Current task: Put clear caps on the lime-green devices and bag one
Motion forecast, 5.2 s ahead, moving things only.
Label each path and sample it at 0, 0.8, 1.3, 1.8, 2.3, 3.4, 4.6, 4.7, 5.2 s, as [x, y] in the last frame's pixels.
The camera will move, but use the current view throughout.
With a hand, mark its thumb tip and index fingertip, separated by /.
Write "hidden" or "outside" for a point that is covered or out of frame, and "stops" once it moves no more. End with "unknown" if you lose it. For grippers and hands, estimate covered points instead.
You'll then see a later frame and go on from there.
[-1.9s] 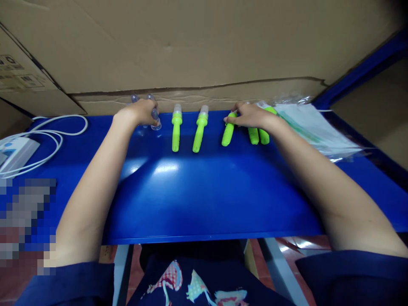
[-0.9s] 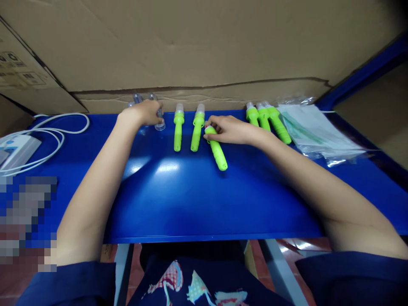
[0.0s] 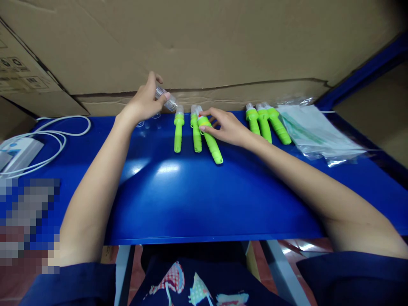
lime-green device: [210, 139] [206, 133] [206, 133] [208, 137] [209, 134] [205, 124] [207, 117] [207, 118] [202, 113]
clear plastic cap: [166, 99] [182, 109] [182, 123] [186, 123] [185, 118] [180, 110] [186, 108] [186, 109] [176, 100]
left hand: [174, 97]/[164, 83] [190, 115]/[189, 109] [187, 129]/[186, 122] [194, 139]/[192, 126] [199, 132]/[188, 123] [195, 127]/[190, 114] [200, 121]/[195, 109] [201, 123]/[196, 112] [198, 103]/[185, 103]
right hand: [198, 129]/[197, 118] [192, 135]/[197, 108] [193, 140]/[195, 116] [195, 136]/[197, 112] [197, 130]/[199, 118] [204, 123]/[201, 133] [213, 107]/[212, 129] [211, 106]/[215, 130] [196, 128]/[201, 111]

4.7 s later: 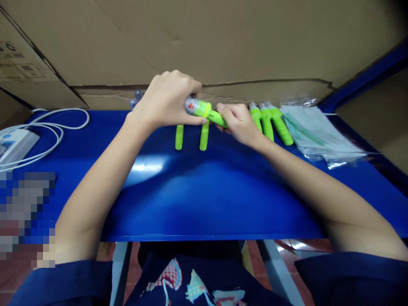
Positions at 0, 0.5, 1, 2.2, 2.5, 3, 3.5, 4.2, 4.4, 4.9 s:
lime-green device: [212, 115] [206, 109] [210, 109] [197, 116] [199, 121] [200, 124] [205, 125] [203, 125] [205, 130] [220, 136]
clear plastic cap: [191, 105] [180, 95] [184, 97] [174, 107] [177, 112] [179, 114] [182, 111] [184, 117] [188, 121] [199, 115]
left hand: [205, 120]/[200, 108] [204, 98]/[190, 98] [210, 98]/[189, 103] [188, 90]/[175, 105] [185, 94]/[179, 106] [190, 92]/[182, 108] [196, 84]/[184, 109] [196, 100]/[188, 110] [199, 107]/[192, 117] [201, 101]/[193, 100]
right hand: [216, 102]/[219, 128] [200, 125]/[205, 108] [203, 118]/[206, 107] [197, 126]/[200, 114] [196, 129]/[203, 118] [196, 128]/[203, 132] [204, 114]/[202, 141] [199, 131]/[201, 123] [196, 136]/[197, 121] [203, 128]/[209, 129]

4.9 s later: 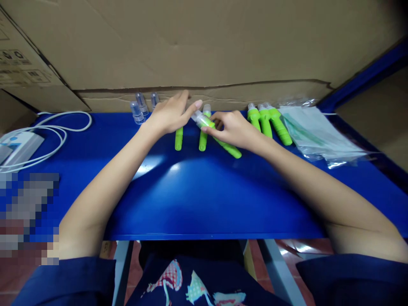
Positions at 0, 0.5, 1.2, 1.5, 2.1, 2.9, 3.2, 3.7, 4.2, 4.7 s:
lime-green device: [204, 133] [204, 133] [193, 128] [189, 128] stops
lime-green device: [218, 137] [223, 135] [203, 129] stops
lime-green device: [255, 122] [255, 122] [255, 122] [255, 122] [255, 122] [251, 124] [251, 125] [249, 129] [246, 127] [244, 128]
clear plastic cap: [197, 116] [217, 115] [199, 110] [195, 109] stops
clear plastic cap: [137, 113] [137, 113] [137, 113] [137, 113] [137, 113] hidden hidden [141, 117] [144, 123] [146, 126]
left hand: [199, 103]/[191, 102] [190, 124]/[186, 119] [187, 135]/[187, 123] [185, 136]/[191, 114] [178, 112]/[176, 101] [155, 105]/[142, 95] [164, 103]/[136, 86] [150, 122]/[142, 112] [150, 132]/[145, 125] [152, 135]/[151, 126]
right hand: [201, 129]/[207, 130] [211, 122]/[222, 132] [206, 127]/[203, 120] [206, 130]/[198, 121] [234, 117]/[246, 106] [236, 114]/[245, 110] [233, 113]/[243, 109] [234, 113]/[237, 105] [229, 114]/[236, 109] [220, 117]/[234, 109]

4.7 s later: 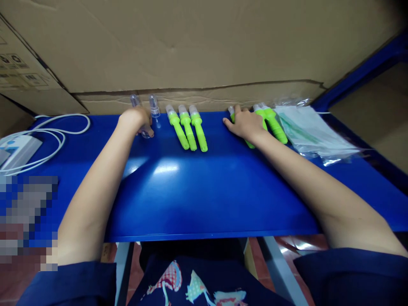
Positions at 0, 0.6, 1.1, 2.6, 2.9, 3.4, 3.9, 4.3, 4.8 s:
lime-green device: [242, 128] [230, 124] [222, 128] [219, 133] [218, 130] [215, 128] [202, 111] [201, 112] [198, 118]
clear plastic cap: [145, 128] [163, 121] [186, 112] [201, 132] [203, 131] [195, 123] [177, 104] [177, 101] [175, 105]
left hand: [152, 137]/[150, 128] [170, 128]/[165, 124] [198, 122]/[195, 116] [205, 138]/[207, 130] [210, 136]/[207, 127] [203, 129]/[201, 119] [190, 104]/[182, 102] [194, 93]/[181, 101] [185, 90]/[174, 103]
right hand: [219, 118]/[232, 110] [214, 118]/[213, 109] [206, 130]/[202, 117] [197, 149]/[200, 105] [196, 147]/[201, 103] [196, 140]/[199, 105] [206, 122]/[203, 110] [209, 124]/[203, 114] [206, 119]/[202, 133]

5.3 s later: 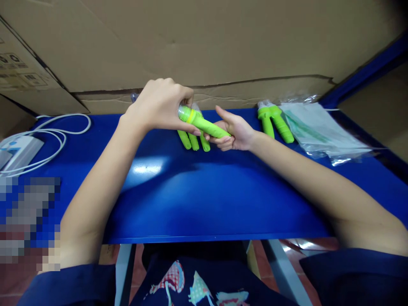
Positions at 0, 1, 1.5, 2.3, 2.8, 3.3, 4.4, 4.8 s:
lime-green device: [205, 125] [211, 115] [212, 124] [213, 132] [208, 123] [229, 133] [230, 120] [220, 126]
clear plastic cap: [183, 111] [181, 108] [184, 113] [186, 117] [182, 113] [187, 118] [208, 111] [204, 111]
left hand: [198, 131]/[183, 111] [201, 114]/[184, 115] [205, 113]/[184, 122] [200, 133]/[188, 119] [200, 116]/[184, 120] [203, 113]/[185, 124] [193, 118]/[205, 87] [173, 99]/[172, 67]
right hand: [211, 103]/[207, 140] [198, 126]/[205, 115] [195, 130]/[205, 136] [201, 118]/[202, 140] [200, 129]/[202, 118] [202, 123]/[203, 142] [229, 126]/[231, 121] [219, 136]/[219, 130]

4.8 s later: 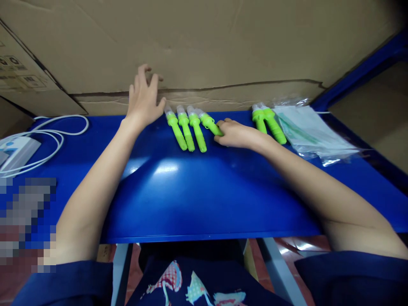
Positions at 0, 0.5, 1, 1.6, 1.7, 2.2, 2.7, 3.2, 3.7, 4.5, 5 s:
lime-green device: [260, 123] [260, 123] [260, 123] [261, 126] [260, 125] [254, 127] [245, 130] [229, 129] [215, 131] [216, 133] [210, 132]
clear plastic cap: [152, 103] [152, 103] [152, 103] [153, 106] [154, 106] [156, 113] [157, 114] [164, 99] [184, 105] [191, 125] [184, 119]
left hand: [170, 101]/[169, 71] [160, 103]/[155, 91] [162, 107]/[156, 93] [168, 112]/[159, 90] [166, 111]/[158, 91] [162, 119]/[159, 107] [163, 126]/[161, 108] [176, 110]/[165, 97] [199, 114]/[188, 105] [200, 138]/[204, 120] [197, 119]/[188, 121]
right hand: [215, 137]/[216, 131] [216, 129]/[219, 125] [248, 109]/[257, 105] [253, 121]/[260, 121] [249, 122]/[255, 118] [244, 123]/[249, 118] [233, 125]/[237, 118] [216, 128]/[217, 116] [201, 132]/[199, 112] [201, 125]/[197, 108] [198, 140]/[196, 127]

